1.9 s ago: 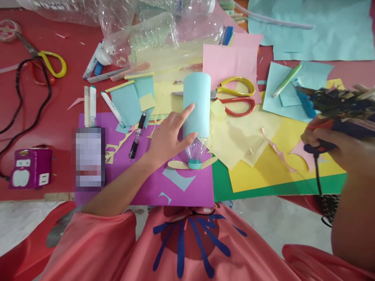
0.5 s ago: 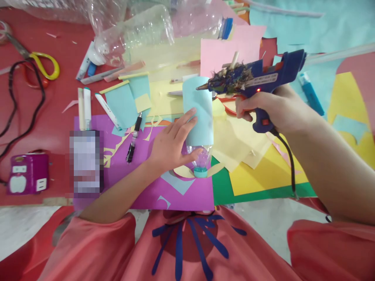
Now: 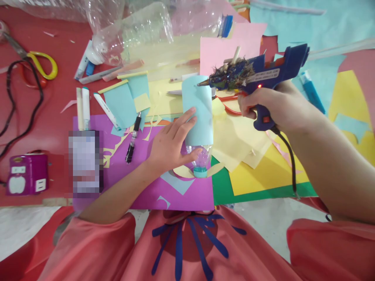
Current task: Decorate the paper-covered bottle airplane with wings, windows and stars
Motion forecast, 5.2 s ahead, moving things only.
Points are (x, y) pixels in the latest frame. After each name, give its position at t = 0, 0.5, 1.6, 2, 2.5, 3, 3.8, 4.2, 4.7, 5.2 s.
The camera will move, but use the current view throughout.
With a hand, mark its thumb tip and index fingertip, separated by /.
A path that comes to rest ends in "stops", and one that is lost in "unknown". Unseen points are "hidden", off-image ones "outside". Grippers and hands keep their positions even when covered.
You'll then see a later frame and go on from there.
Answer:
plastic bottle wrapped in light blue paper: (198, 123) (197, 123) (197, 122) (195, 122) (197, 122) (195, 132) stops
dark blue hot glue gun: hidden hidden hidden (266, 88) (311, 138) (305, 141) stops
yellow paper tail piece: (218, 108) (218, 108) (218, 108) (218, 108) (218, 108) (218, 108) (232, 90) (209, 78) (207, 84) (195, 93)
left hand: (202, 151)/(199, 120) (200, 150)/(196, 121) (200, 152)/(197, 120) (198, 151)/(197, 118) (197, 150)/(206, 119) (201, 158)/(210, 129) (199, 161)/(209, 134) stops
right hand: (243, 104)/(251, 111) (252, 104)/(266, 112) (247, 108)/(254, 114) (248, 111)/(245, 117) (299, 145)/(308, 137) unknown

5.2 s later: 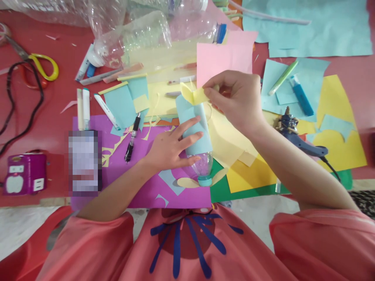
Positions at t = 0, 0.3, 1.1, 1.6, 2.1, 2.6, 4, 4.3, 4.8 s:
yellow paper tail piece: (193, 94) (191, 93) (191, 93) (198, 91) (202, 92) (197, 93) (191, 96) (194, 95) (195, 94)
left hand: (197, 158)/(205, 135) (197, 153)/(201, 134) (199, 157)/(204, 134) (199, 158)/(202, 135) (198, 157)/(203, 134) (199, 157)/(202, 134) (194, 141)/(187, 103) stops
right hand: (203, 92)/(205, 94) (204, 90)/(204, 93) (200, 97)/(197, 98) (202, 100)/(196, 101) (212, 95)/(209, 79) (203, 96)/(199, 99) (194, 117)/(188, 102) (195, 119)/(188, 102) (196, 120)/(191, 101)

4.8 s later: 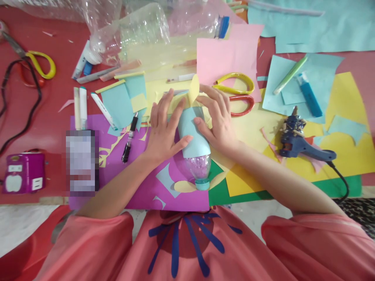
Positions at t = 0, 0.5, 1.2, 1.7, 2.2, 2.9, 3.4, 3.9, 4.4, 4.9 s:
yellow paper tail piece: (193, 94) (193, 94) (188, 96) (190, 94) (182, 97) (182, 96) (190, 94) (182, 96) (188, 97) (189, 98)
left hand: (190, 146)/(185, 101) (190, 141)/(181, 99) (188, 140)/(185, 102) (189, 139)/(178, 96) (188, 138)/(177, 101) (188, 141)/(174, 99) (189, 136)/(180, 97) (188, 136)/(177, 100) (189, 136)/(179, 97) (187, 138)/(185, 104)
right hand: (195, 121)/(189, 101) (195, 123)/(190, 98) (192, 124)/(186, 97) (194, 124)/(184, 100) (194, 124)/(183, 100) (194, 126)/(187, 102) (193, 125)/(186, 99) (194, 124)/(188, 88) (196, 123)/(191, 91) (200, 125)/(195, 122)

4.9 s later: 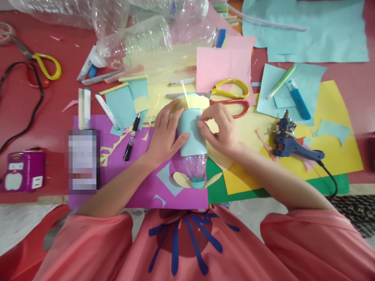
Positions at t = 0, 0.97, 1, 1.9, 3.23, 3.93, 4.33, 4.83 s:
plastic bottle wrapped in light blue paper: (192, 138) (187, 133) (187, 133) (176, 91) stops
dark blue hot glue gun: (289, 142) (289, 142) (289, 142) (289, 142) (289, 142) (289, 143) (278, 135) (254, 117)
yellow paper tail piece: (190, 100) (184, 94) (184, 94) (144, 60) (140, 66) stops
light blue paper wing with yellow straw edge: (120, 104) (131, 114) (131, 114) (118, 92) (188, 149) (191, 150) (191, 150) (188, 152)
left hand: (187, 137)/(186, 106) (130, 106)/(128, 98) (131, 105)/(127, 98) (109, 107)/(104, 85) (197, 135)/(188, 145) (198, 140)/(194, 144) (200, 139)/(196, 143) (194, 142)/(190, 147)
right hand: (200, 124)/(195, 122) (186, 163)/(182, 119) (186, 160)/(182, 118) (198, 114)/(195, 102) (189, 136)/(210, 144) (294, 156)/(292, 137) unknown

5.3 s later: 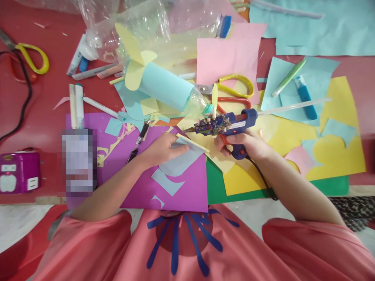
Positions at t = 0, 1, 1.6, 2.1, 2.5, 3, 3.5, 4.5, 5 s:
dark blue hot glue gun: (227, 126) (224, 129) (223, 135) (224, 139) (222, 144) (236, 133) (226, 137) (231, 132) (234, 131)
light blue paper wing with yellow straw edge: (185, 155) (182, 156) (182, 158) (182, 161) (182, 160) (181, 155) (182, 154) (178, 145) (175, 142)
left hand: (190, 148)/(184, 155) (190, 149)/(187, 153) (189, 150)/(184, 152) (189, 156)/(185, 154) (190, 154)/(186, 152) (187, 146)/(187, 149) (186, 146)/(181, 153) (182, 136)/(184, 139) (177, 131)/(182, 133)
right hand: (222, 142)/(222, 147) (217, 146)/(222, 151) (214, 150)/(212, 150) (211, 152)/(214, 151) (210, 154)/(213, 154) (222, 148)/(221, 149) (214, 151)/(220, 153) (217, 146)/(227, 151) (220, 143)/(229, 150)

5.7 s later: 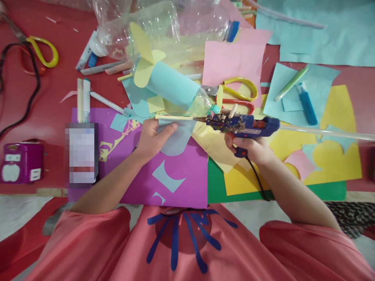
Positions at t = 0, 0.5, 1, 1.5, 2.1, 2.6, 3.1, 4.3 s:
plastic bottle wrapped in light blue paper: (179, 88) (179, 88) (179, 88) (179, 88) (179, 88) (179, 88) (179, 88) (199, 104)
dark blue hot glue gun: (243, 126) (246, 124) (246, 123) (250, 115) (308, 143) (312, 135) stops
yellow paper tail piece: (145, 59) (145, 59) (145, 59) (145, 59) (145, 59) (145, 59) (145, 59) (161, 95)
light blue paper wing with yellow straw edge: (176, 136) (173, 133) (172, 131) (172, 130) (176, 134) (174, 132) (176, 134) (184, 146)
left hand: (176, 124)/(177, 127) (173, 121)/(170, 128) (171, 119)/(168, 127) (169, 119)/(165, 126) (172, 120)/(162, 131) (172, 118)/(160, 131) (176, 119)/(162, 131) (187, 131)/(179, 139)
right hand: (228, 140)/(235, 148) (230, 138)/(234, 144) (231, 135)/(237, 147) (240, 129)/(237, 132) (306, 144)/(307, 152) (321, 124)/(330, 140) (196, 110)/(194, 87) (220, 121)/(216, 97)

